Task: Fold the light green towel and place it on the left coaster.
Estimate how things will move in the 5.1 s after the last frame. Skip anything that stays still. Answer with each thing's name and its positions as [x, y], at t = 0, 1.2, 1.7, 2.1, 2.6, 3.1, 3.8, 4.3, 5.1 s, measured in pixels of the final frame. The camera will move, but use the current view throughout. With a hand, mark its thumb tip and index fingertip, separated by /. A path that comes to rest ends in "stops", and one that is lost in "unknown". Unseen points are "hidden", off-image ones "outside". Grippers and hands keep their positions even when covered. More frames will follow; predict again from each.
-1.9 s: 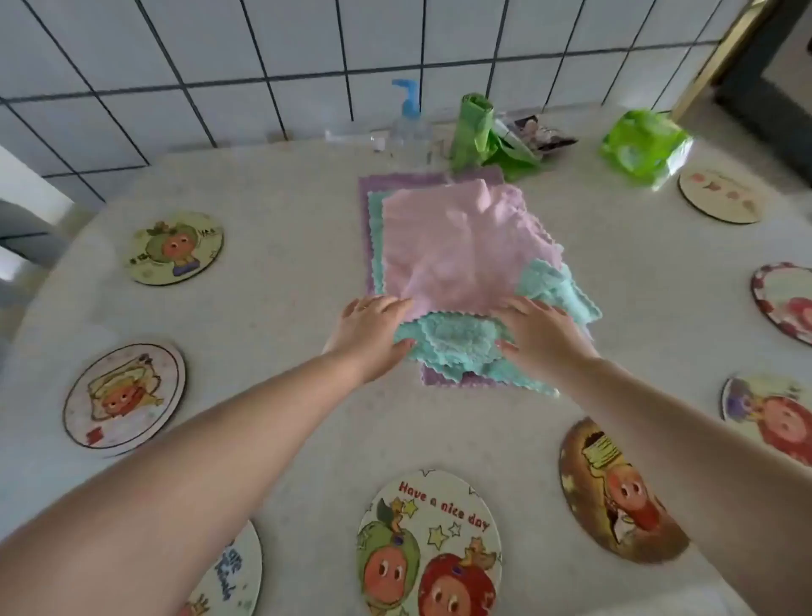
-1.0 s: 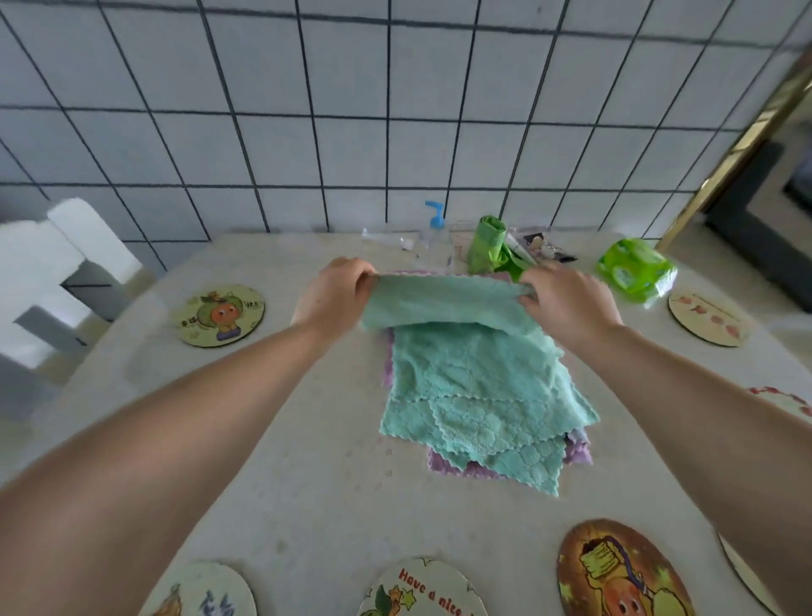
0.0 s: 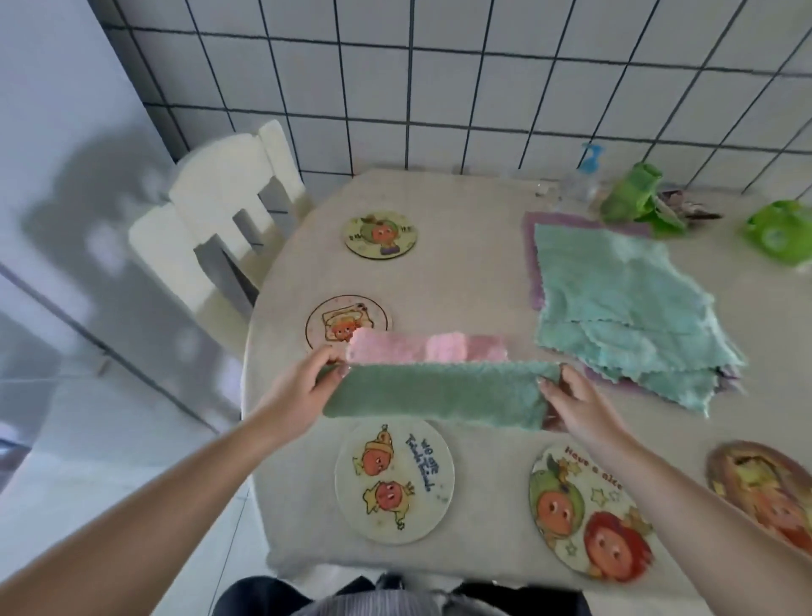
light green and pink towel: [435, 384] [433, 417] [436, 413] [435, 411] [432, 406] [439, 410] [433, 391] [447, 399] [434, 447]
left hand: [345, 369]/[347, 377] [359, 372]/[357, 370] [368, 372]/[361, 368] [359, 364]/[362, 360] [420, 414]/[412, 381] [418, 438]/[420, 419] [418, 429]/[423, 427] [413, 396]/[413, 360] [377, 475]/[402, 457]
right hand: [535, 382]/[533, 389] [511, 382]/[514, 389] [516, 376]/[517, 373] [517, 374]/[515, 379] [438, 421]/[438, 388] [472, 397]/[472, 373] [449, 348]/[454, 348] [484, 388]/[469, 354] [491, 476]/[459, 462]

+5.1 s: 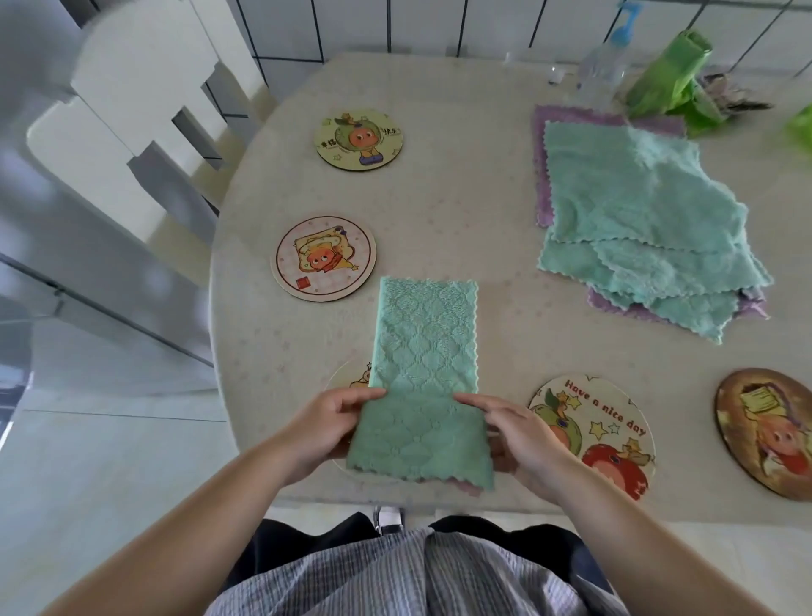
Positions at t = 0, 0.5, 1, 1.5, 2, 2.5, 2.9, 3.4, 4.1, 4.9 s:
light green and pink towel: [425, 385] [436, 321] [432, 317] [434, 314] [433, 317] [425, 299] [385, 170] [358, 125] [361, 129] [363, 129]
left hand: [364, 414]/[390, 396] [391, 320]/[396, 300] [400, 317]/[399, 282] [406, 317]/[411, 287] [406, 316]/[393, 274] [380, 301]/[381, 280] [343, 180]/[349, 158] [322, 135]/[328, 112] [342, 148]/[342, 129] [512, 270]/[520, 268]
right hand: [486, 412]/[452, 400] [475, 336]/[475, 352] [468, 319]/[478, 330] [456, 326]/[461, 285] [463, 316]/[484, 277] [453, 310]/[469, 284] [415, 187]/[415, 176] [384, 140]/[380, 117] [383, 145]/[378, 125] [594, 297]/[577, 286]

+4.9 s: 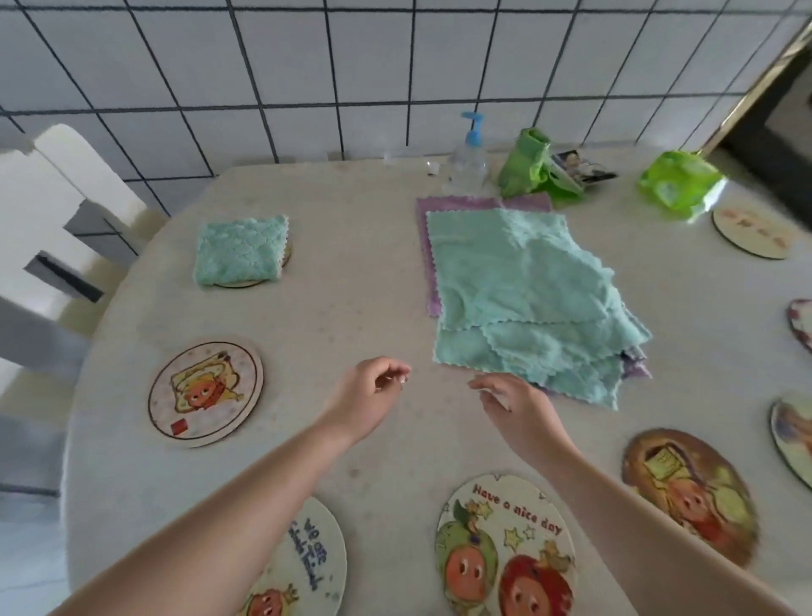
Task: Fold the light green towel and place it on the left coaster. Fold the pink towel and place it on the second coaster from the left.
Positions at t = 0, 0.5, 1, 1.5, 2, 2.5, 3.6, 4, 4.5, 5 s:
pink and light green towel: [514, 267] [514, 267] [510, 258] [488, 218] [383, 297] [338, 326] [370, 444] [367, 442] [367, 437] [361, 437]
left hand: [399, 379]/[408, 374] [509, 344]/[509, 324] [499, 316]/[491, 296] [425, 223]/[444, 217] [252, 232]/[247, 244] [145, 364]/[160, 353] [257, 404]/[260, 410] [255, 406]/[245, 397] [335, 463]/[326, 424] [366, 492]/[371, 489]
right hand: [483, 394]/[466, 385] [588, 350]/[573, 331] [604, 314]/[586, 291] [614, 181]/[598, 172] [483, 203]/[486, 204] [458, 294]/[451, 292] [439, 370]/[440, 375] [433, 369]/[438, 360] [392, 455]/[387, 421] [367, 386]/[354, 384]

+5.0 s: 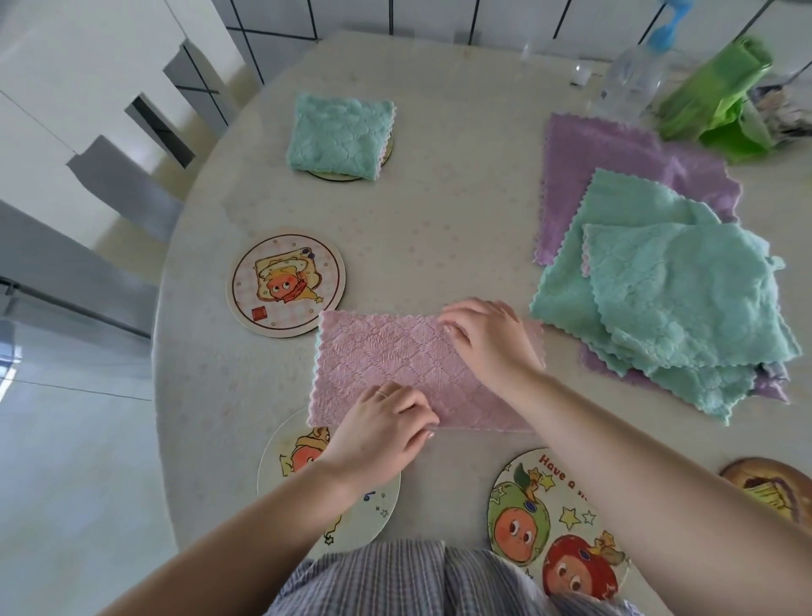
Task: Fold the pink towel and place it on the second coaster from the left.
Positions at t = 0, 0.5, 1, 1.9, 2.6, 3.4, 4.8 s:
pink and light green towel: [425, 368] [426, 371] [426, 382] [420, 407] [426, 376] [422, 359] [426, 361]
left hand: [430, 429]/[434, 427] [425, 425]/[431, 426] [361, 389]/[374, 387] [362, 427]/[382, 403] [374, 405]/[375, 421] [385, 367]/[384, 328] [413, 369]/[405, 314]
right hand: [451, 323]/[436, 317] [436, 325]/[438, 322] [469, 338]/[473, 344] [479, 427]/[455, 406] [477, 414]/[472, 434] [468, 373]/[461, 333] [438, 370]/[445, 318]

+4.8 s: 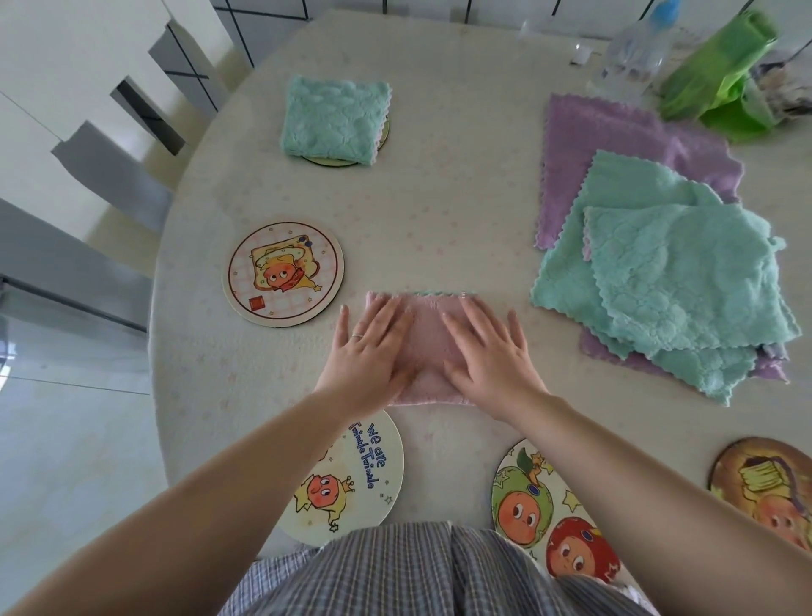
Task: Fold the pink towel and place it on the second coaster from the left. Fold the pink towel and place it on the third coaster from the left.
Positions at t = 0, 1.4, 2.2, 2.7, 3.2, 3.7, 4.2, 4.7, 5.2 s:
pink and light green towel: [428, 348] [287, 264] stops
pink and light green towel: [688, 278] [688, 278] [688, 278] [688, 278] [675, 267] [724, 257] [534, 260] [466, 421] [454, 423]
left hand: [415, 356]/[405, 301] [229, 272]/[243, 240] [406, 310]/[416, 293] [647, 345]/[654, 339] [677, 344]/[678, 315] [727, 265]/[733, 250] [484, 165]/[503, 137] [358, 458]/[373, 469] [350, 415]/[362, 410]
right hand: [440, 357]/[446, 304] [322, 279]/[313, 250] [462, 326]/[464, 297] [737, 376]/[725, 352] [774, 355]/[756, 318] outside outside [584, 439]/[588, 446] [559, 392]/[555, 393]

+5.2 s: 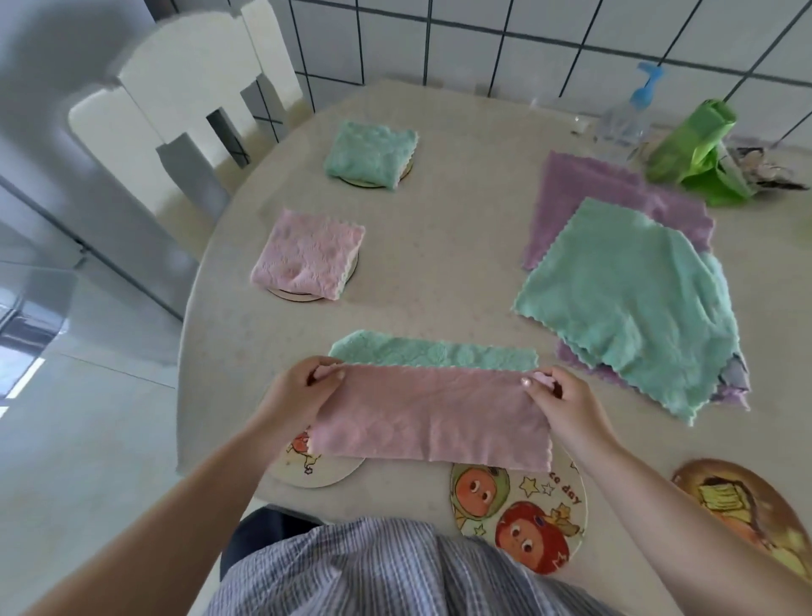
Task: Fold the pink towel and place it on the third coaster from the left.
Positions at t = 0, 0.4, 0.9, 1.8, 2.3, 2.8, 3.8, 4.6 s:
pink and light green towel: [431, 406] [431, 400] [432, 402] [432, 397] [447, 381] [437, 379] [447, 348] [445, 357]
left hand: [339, 372]/[349, 367] [351, 331]/[351, 333] [360, 338]/[355, 334] [429, 434]/[434, 433] [384, 362]/[400, 358] [395, 371]/[401, 333] [406, 341]/[406, 354] [405, 348]/[420, 329]
right hand: [523, 378]/[520, 380] [517, 351]/[519, 362] [522, 356]/[527, 357] [429, 340]/[430, 337] [478, 329]/[477, 316] [476, 373]/[488, 333] [500, 349]/[486, 349] [488, 345]/[502, 371]

